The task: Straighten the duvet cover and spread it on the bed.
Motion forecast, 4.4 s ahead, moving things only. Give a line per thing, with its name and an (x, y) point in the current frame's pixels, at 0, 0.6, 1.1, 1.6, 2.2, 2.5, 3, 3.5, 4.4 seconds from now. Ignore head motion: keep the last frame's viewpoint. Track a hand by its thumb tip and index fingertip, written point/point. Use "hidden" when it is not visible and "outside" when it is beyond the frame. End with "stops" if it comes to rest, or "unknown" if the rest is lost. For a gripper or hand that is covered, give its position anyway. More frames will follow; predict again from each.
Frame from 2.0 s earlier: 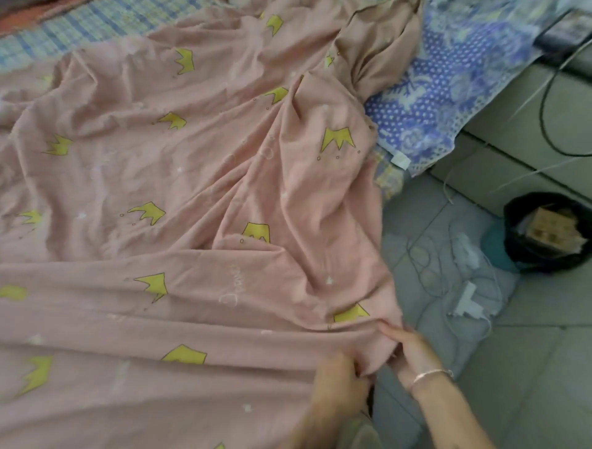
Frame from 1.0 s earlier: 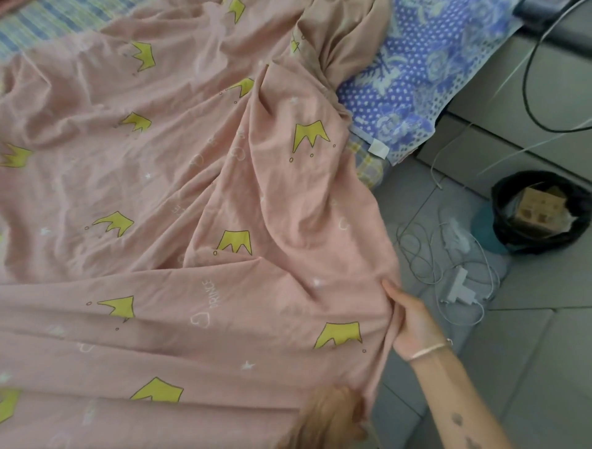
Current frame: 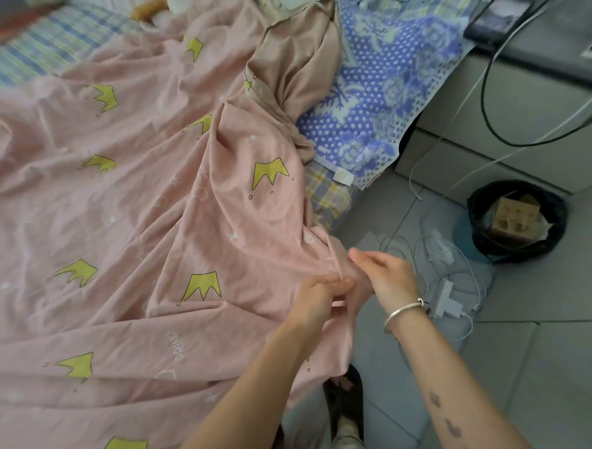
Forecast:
pink crown-print duvet cover: (143, 245) (145, 242) (156, 243) (159, 241) (186, 219) (196, 193) (222, 146) (211, 101) (284, 99)
left hand: (351, 282)/(365, 285) (359, 297)/(374, 299) (336, 245)/(352, 276) (326, 253)/(321, 253) (418, 282)/(431, 279) (389, 245)/(393, 241) (381, 179)/(396, 170) (338, 97)/(360, 136) (460, 75)/(444, 62)
right hand: (346, 248)/(346, 257) (346, 269)/(353, 282) (357, 257)/(370, 280) (350, 284)/(360, 272) (411, 228)/(389, 246) (418, 208)/(430, 202) (421, 162)/(411, 171) (395, 120)/(397, 130) (487, 111)/(483, 110)

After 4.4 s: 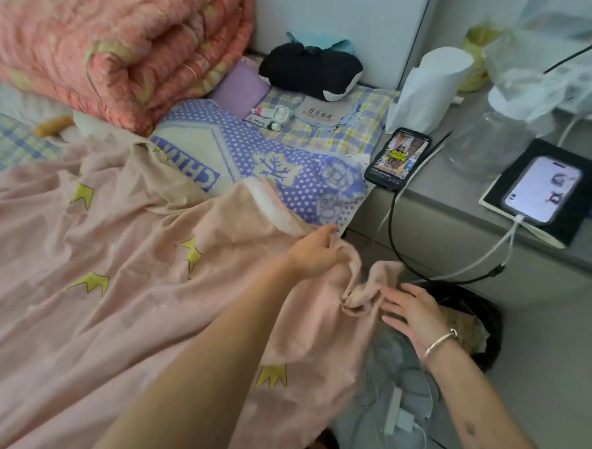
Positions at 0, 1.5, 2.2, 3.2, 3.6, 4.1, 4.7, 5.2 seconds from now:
pink crown-print duvet cover: (139, 305) (119, 230) (128, 262) (69, 304) (29, 281) (11, 332) outside outside
left hand: (346, 255)/(337, 226) (79, 102)/(66, 67) (269, 230)/(264, 203) (218, 253)/(209, 249) (194, 214)/(230, 233) (192, 305)/(170, 309) (165, 396)/(156, 401) (169, 405)/(171, 415)
right hand: (381, 291)/(381, 281) (243, 161)/(246, 145) (345, 240)/(349, 237) (250, 227)/(261, 221) (182, 159)/(190, 168) (183, 260)/(182, 265) (158, 334)/(153, 339) (180, 373)/(163, 378)

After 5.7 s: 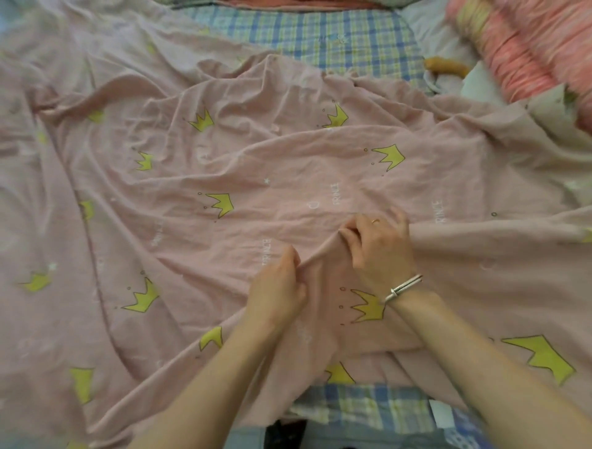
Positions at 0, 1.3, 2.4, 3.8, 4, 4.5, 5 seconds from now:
pink crown-print duvet cover: (222, 222) (104, 190) (13, 200) (1, 150) (4, 144) outside outside
left hand: (295, 280)/(298, 267) (69, 291)/(74, 278) (24, 257)/(28, 266) outside outside outside outside
right hand: (348, 223)/(351, 233) (163, 237)/(156, 232) (41, 255)/(45, 261) (17, 160)/(39, 166) (69, 175)/(76, 175) outside outside

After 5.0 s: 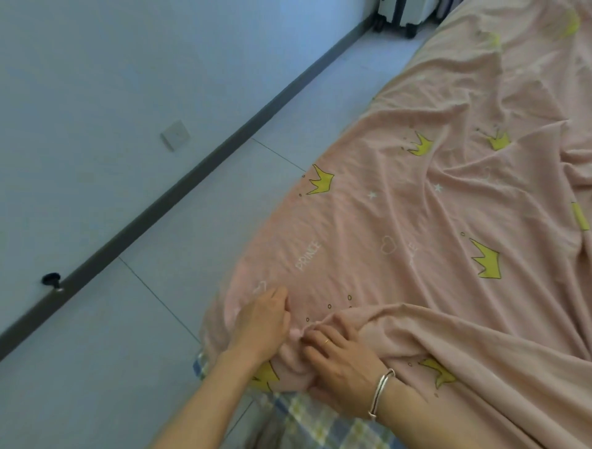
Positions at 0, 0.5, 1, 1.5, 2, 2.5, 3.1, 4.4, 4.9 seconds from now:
pink crown-print duvet cover: (472, 222) (458, 208) (490, 173) (523, 195) (549, 219) (588, 235) outside outside outside
left hand: (284, 303)/(288, 304) (259, 283)/(256, 279) (217, 122)/(222, 120) (289, 163)/(287, 162) (409, 207)/(418, 187) (492, 230)/(502, 221) outside outside outside
right hand: (310, 382)/(309, 356) (331, 236)/(335, 243) (411, 199)/(429, 193) (478, 280)/(479, 266) (473, 312)/(475, 307) outside outside outside outside

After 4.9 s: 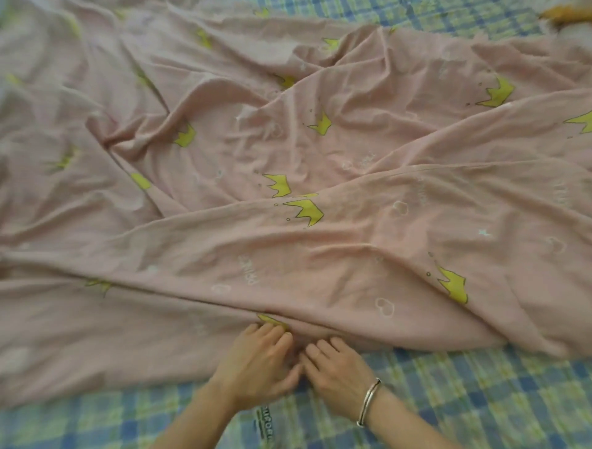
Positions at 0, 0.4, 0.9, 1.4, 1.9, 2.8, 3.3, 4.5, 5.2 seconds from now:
pink crown-print duvet cover: (278, 194) (206, 215) (194, 205) (185, 194) (187, 176) (184, 182) (136, 193) (182, 192) (379, 180)
left hand: (297, 373)/(282, 360) (208, 380)/(213, 373) (216, 401)/(222, 390) (159, 252)/(159, 249) (163, 206)/(164, 219) (119, 247)/(118, 239) (50, 286)/(27, 288) (172, 261)/(177, 263) (408, 199)/(401, 194)
right hand: (307, 364)/(302, 358) (285, 410)/(278, 409) (278, 296)/(280, 280) (241, 224)/(247, 216) (251, 180)/(258, 184) (264, 207)/(263, 196) (96, 233)/(102, 230) (314, 205)/(319, 196) (502, 211)/(497, 186)

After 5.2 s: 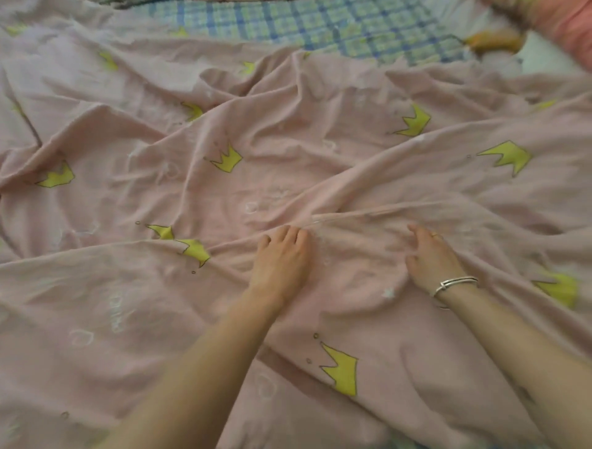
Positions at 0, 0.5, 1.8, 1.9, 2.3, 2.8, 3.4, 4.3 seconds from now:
pink crown-print duvet cover: (278, 222) (366, 212) (516, 201) (519, 200) (580, 189) outside outside (384, 128)
left hand: (304, 247)/(301, 239) (339, 187)/(333, 187) outside outside outside outside outside (463, 80)/(460, 47)
right hand: (413, 255)/(409, 224) (497, 174)/(488, 167) outside outside outside outside outside (513, 92)/(510, 92)

